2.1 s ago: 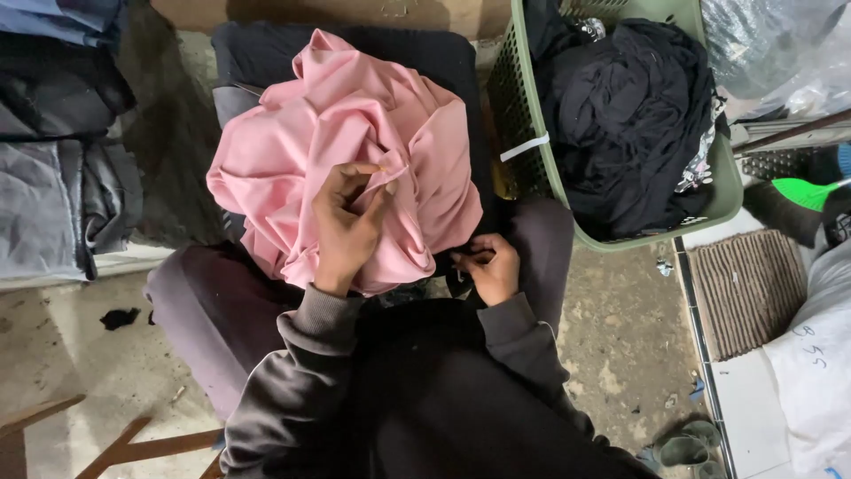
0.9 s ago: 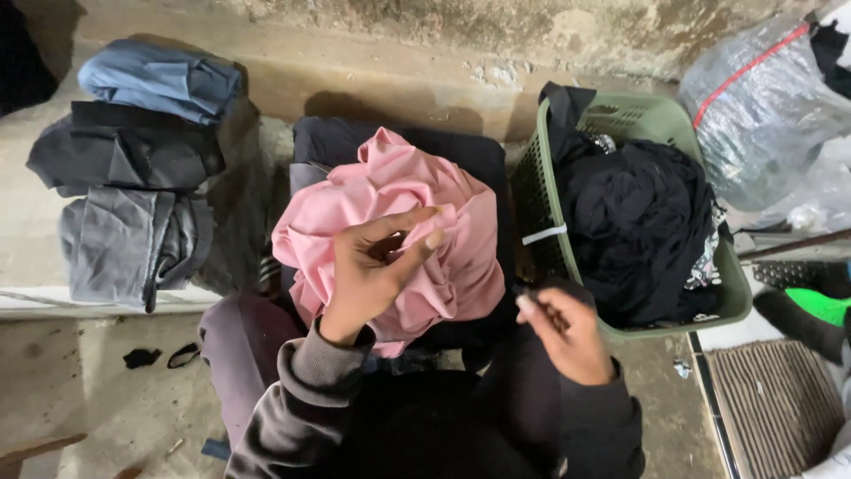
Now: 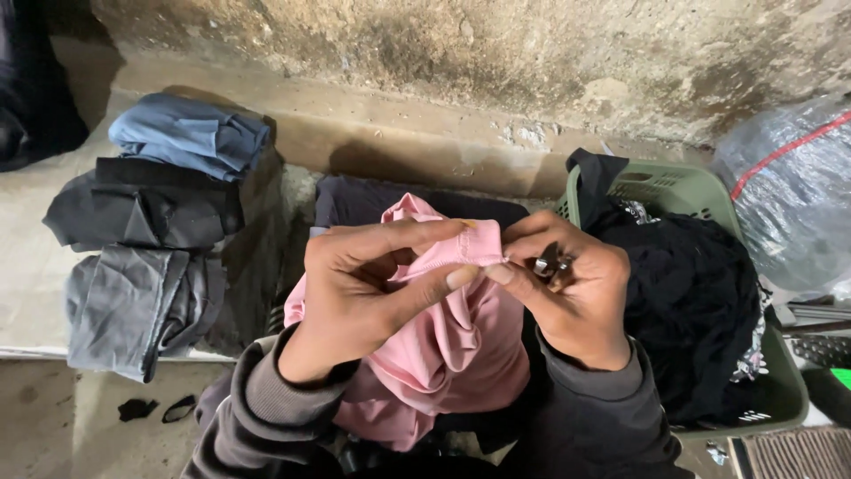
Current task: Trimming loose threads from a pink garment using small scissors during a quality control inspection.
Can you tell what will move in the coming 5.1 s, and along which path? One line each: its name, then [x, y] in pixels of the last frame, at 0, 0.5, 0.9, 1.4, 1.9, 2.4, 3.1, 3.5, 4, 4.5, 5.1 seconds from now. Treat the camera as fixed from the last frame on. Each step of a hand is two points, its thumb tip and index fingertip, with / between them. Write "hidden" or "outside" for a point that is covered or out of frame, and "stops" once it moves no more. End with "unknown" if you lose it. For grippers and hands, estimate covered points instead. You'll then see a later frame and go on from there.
pink garment: [425, 319] [428, 322] [434, 313] [432, 324] [419, 312] [422, 307] [425, 313] [427, 319] [426, 305] stops
small black thread snips: [553, 266] [560, 274] [562, 302] [551, 317] [556, 318] [550, 317] [555, 315] [552, 315] [522, 283] [514, 282] [512, 280]
left hand: [468, 277]/[464, 227] [480, 289]/[475, 235] [450, 266]/[452, 264] [462, 294]/[456, 277] [482, 298]/[473, 274] [478, 294]/[478, 279] [438, 254]/[445, 241] [465, 278]/[436, 231] [463, 279]/[419, 271] [467, 287]/[418, 290] [474, 289]/[419, 295]
right hand: [492, 264]/[504, 263] [510, 266]/[525, 263] [506, 289]/[522, 288] [477, 313]/[496, 283] [497, 290]/[511, 274] [493, 317]/[506, 265] [484, 304]/[502, 277] [479, 286]/[499, 275] [525, 293]/[519, 239] [512, 289]/[509, 261] [512, 291]/[511, 270]

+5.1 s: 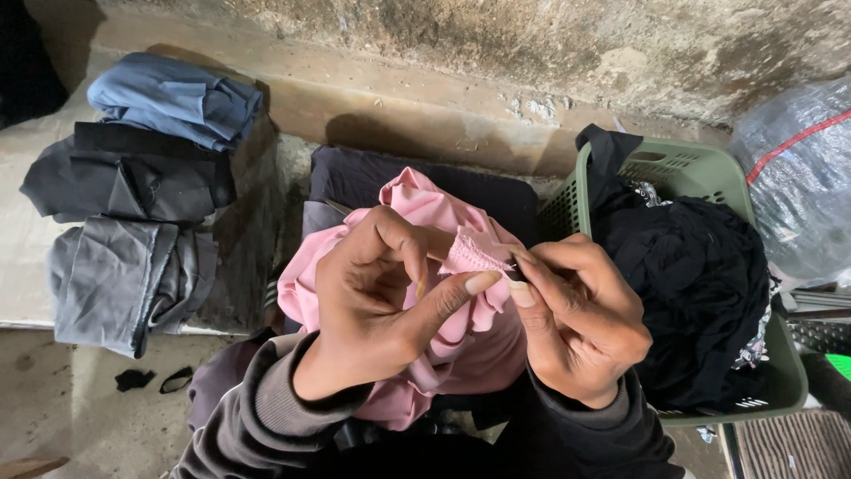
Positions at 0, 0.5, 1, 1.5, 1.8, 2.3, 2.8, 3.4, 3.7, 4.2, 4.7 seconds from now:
small black thread snips: [521, 270] [522, 268] [526, 265] [521, 274] [521, 278] [521, 276] [521, 279] [526, 265] [521, 274] [514, 276] [532, 246]
left hand: [480, 281]/[418, 287] [484, 282]/[418, 291] [479, 282]/[417, 284] [474, 282]/[426, 270] [475, 282]/[413, 277] [471, 280]/[407, 279] [472, 277]/[407, 277] [478, 294]/[445, 258] [474, 295]/[456, 259] [478, 301]/[455, 263] [463, 261]/[427, 236]
right hand: [521, 282]/[520, 259] [523, 280]/[521, 257] [526, 274]/[525, 253] [521, 290]/[519, 261] [520, 289]/[517, 266] [517, 285]/[514, 266] [519, 286]/[519, 270] [526, 276]/[528, 255] [518, 277]/[519, 260] [512, 281]/[511, 265] [535, 255]/[530, 234]

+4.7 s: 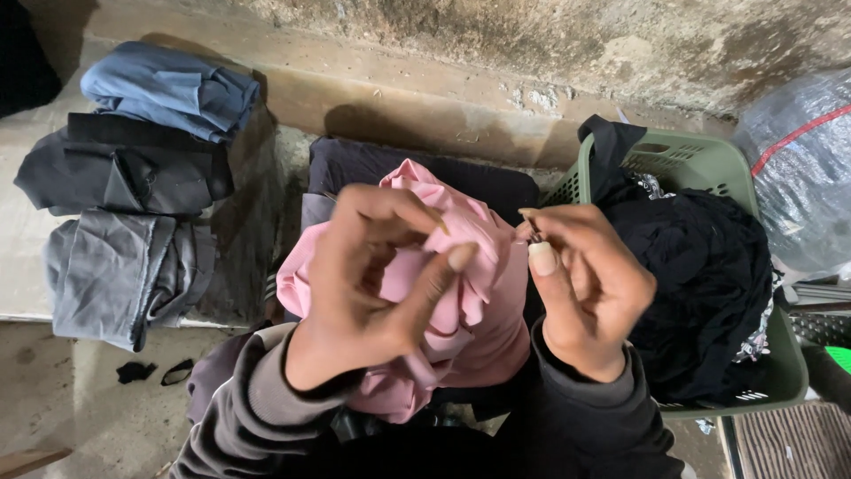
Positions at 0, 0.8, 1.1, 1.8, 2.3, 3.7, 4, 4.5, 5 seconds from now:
pink garment: [415, 282] [425, 294] [439, 301] [434, 279] [426, 276] [440, 304] [437, 285] stops
small black thread snips: [536, 237] [570, 259] [621, 230] [574, 220] [539, 269] [562, 257] [581, 234] [646, 201] [584, 208]
left hand: [466, 252]/[429, 226] [476, 254]/[445, 155] [473, 293]/[471, 217] [365, 190]/[392, 195] [348, 207]/[372, 187] [415, 211]/[441, 198] [367, 178]/[384, 152] [420, 299]/[413, 260] [398, 259]/[402, 183]
right hand: [539, 246]/[534, 224] [509, 226]/[523, 252] [561, 199]/[567, 215] [512, 190]/[514, 180] [467, 254]/[490, 253] [498, 267]/[489, 233] [510, 250]/[515, 233] [587, 173]/[589, 162] [536, 175]/[548, 170]

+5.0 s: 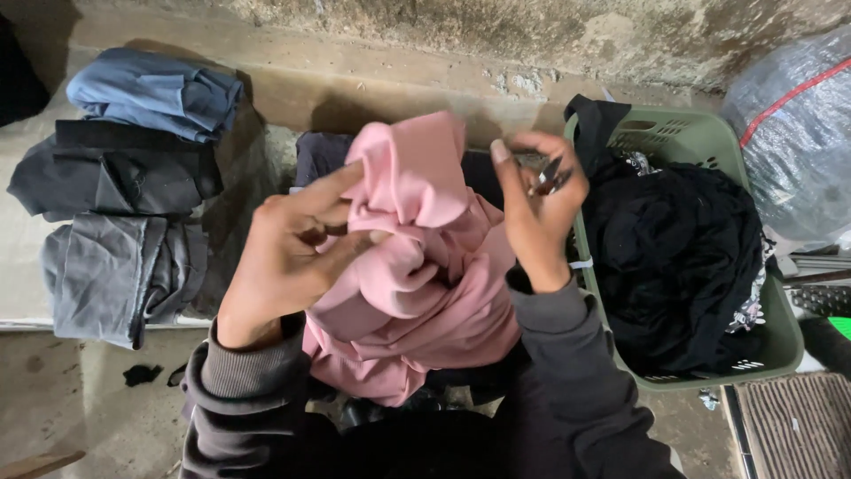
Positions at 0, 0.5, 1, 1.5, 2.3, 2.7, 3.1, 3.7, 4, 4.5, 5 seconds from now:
pink garment: [410, 263] [386, 251] [396, 235] [414, 242] [410, 262] [394, 260] [372, 258] [407, 287] [411, 289] [399, 266] [418, 254]
small black thread snips: [549, 177] [473, 202] [623, 100] [570, 65] [545, 99] [491, 234] [464, 226] [539, 128] [525, 139] [507, 302] [598, 269]
left hand: [368, 236]/[364, 159] [340, 215]/[279, 117] [280, 204]/[264, 124] [393, 218]/[368, 174] [412, 218]/[401, 225] [370, 187]/[372, 187] [268, 158]/[270, 148] [407, 262]/[342, 184] [374, 207]/[373, 204] [333, 157]/[351, 161] [313, 132]/[337, 151]
right hand: [501, 147]/[514, 142] [427, 202]/[433, 200] [557, 94]/[558, 97] [505, 76]/[507, 76] [473, 94]/[466, 99] [438, 214]/[448, 201] [424, 215]/[421, 207] [441, 122]/[449, 160] [438, 126]/[433, 124] [461, 272]/[458, 278] [542, 233]/[532, 240]

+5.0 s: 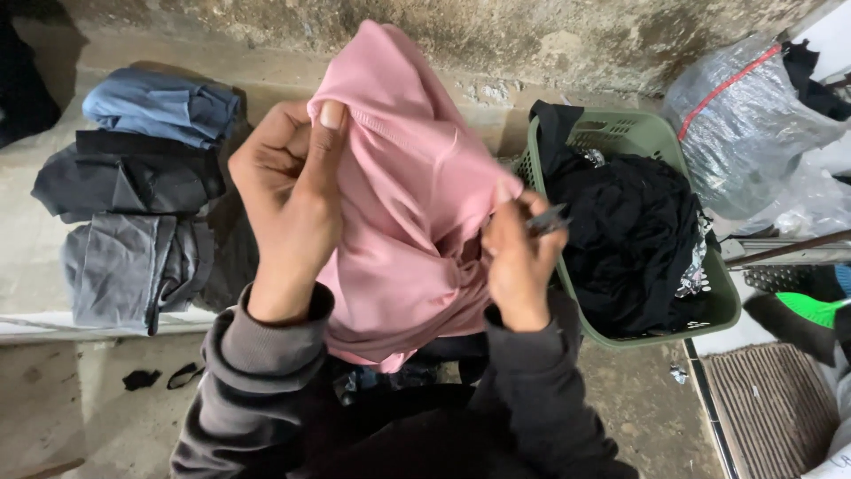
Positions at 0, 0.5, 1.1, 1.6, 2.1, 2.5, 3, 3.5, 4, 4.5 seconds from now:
pink garment: [406, 206] [415, 223] [423, 262] [381, 259] [375, 253] [389, 259] [388, 254] [395, 258] [381, 254] [373, 255]
small black thread snips: [545, 221] [690, 83] [613, 127] [516, 216] [497, 222] [556, 205] [567, 210] [566, 209] [551, 260] [497, 289]
left hand: [333, 106]/[348, 119] [356, 141]/[329, 178] [452, 239]/[406, 253] [404, 246]/[399, 240] [414, 310]/[447, 292] [452, 347]/[447, 294] [436, 270]/[441, 253] [419, 273]/[422, 251] [416, 244]/[401, 281] [423, 248]/[428, 236]
right hand: [501, 195]/[494, 203] [605, 30]/[596, 69] [537, 114]/[535, 128] [458, 228]/[448, 184] [438, 245]/[431, 209] [497, 205]/[500, 192] [520, 208]/[522, 197] [515, 196]/[522, 187] [497, 213]/[512, 198] [435, 250]/[437, 238]

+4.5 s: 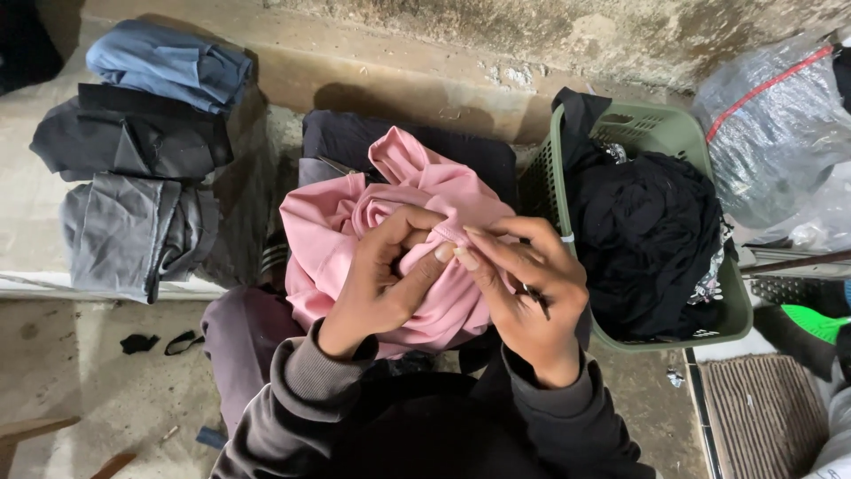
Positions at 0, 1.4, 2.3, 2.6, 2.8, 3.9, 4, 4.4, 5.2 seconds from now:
pink garment: [399, 246] [405, 248] [410, 236] [409, 234] [409, 235] [408, 232] [407, 231] stops
small black thread snips: [531, 293] [527, 301] [578, 303] [579, 301] [573, 290] [555, 273] [557, 272] [526, 259] [479, 273]
left hand: [453, 242]/[460, 230] [468, 246]/[458, 227] [465, 276]/[474, 282] [452, 287]/[468, 281] [447, 290]/[468, 276] [450, 268]/[457, 255] [452, 262]/[455, 253] [445, 257]/[446, 250] [460, 274]/[446, 258]
right hand: [464, 245]/[470, 233] [488, 241]/[486, 245] [478, 289]/[489, 282] [481, 299]/[493, 289] [479, 299]/[486, 286] [490, 257]/[494, 260] [492, 254]/[488, 251] [554, 290]/[486, 221] [494, 281]/[485, 258]

